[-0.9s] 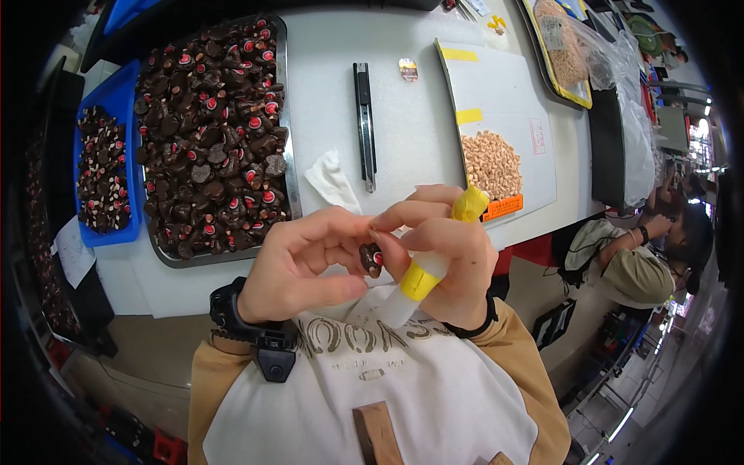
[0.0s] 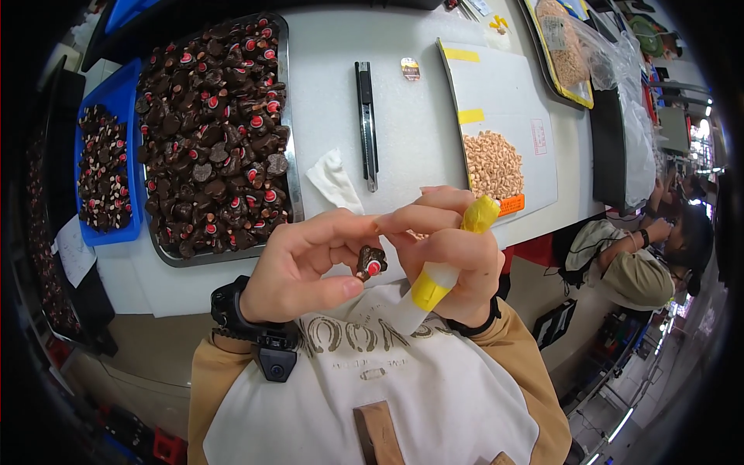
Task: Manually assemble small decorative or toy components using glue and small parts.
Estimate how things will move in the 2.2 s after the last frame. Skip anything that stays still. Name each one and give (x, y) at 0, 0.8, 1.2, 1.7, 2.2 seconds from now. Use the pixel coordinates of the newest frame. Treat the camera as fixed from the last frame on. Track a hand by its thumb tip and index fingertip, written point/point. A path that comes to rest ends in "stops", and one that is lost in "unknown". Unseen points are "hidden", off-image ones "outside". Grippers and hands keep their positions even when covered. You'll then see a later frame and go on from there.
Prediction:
small dark brown toy piece with red dot: (371, 263) (372, 254) (367, 249) (368, 269) (381, 295)
white glue bottle with yellow tape: (435, 282) (444, 293) (424, 289) (541, 163) (528, 295)
left hand: (356, 285)/(380, 224) (358, 282)/(369, 209) (362, 273)/(368, 199) (354, 294)/(374, 246) (367, 311)/(399, 260)
right hand: (393, 257)/(408, 244) (391, 259)/(415, 265) (386, 268)/(396, 254) (531, 154)/(544, 146) (466, 283)/(486, 284)

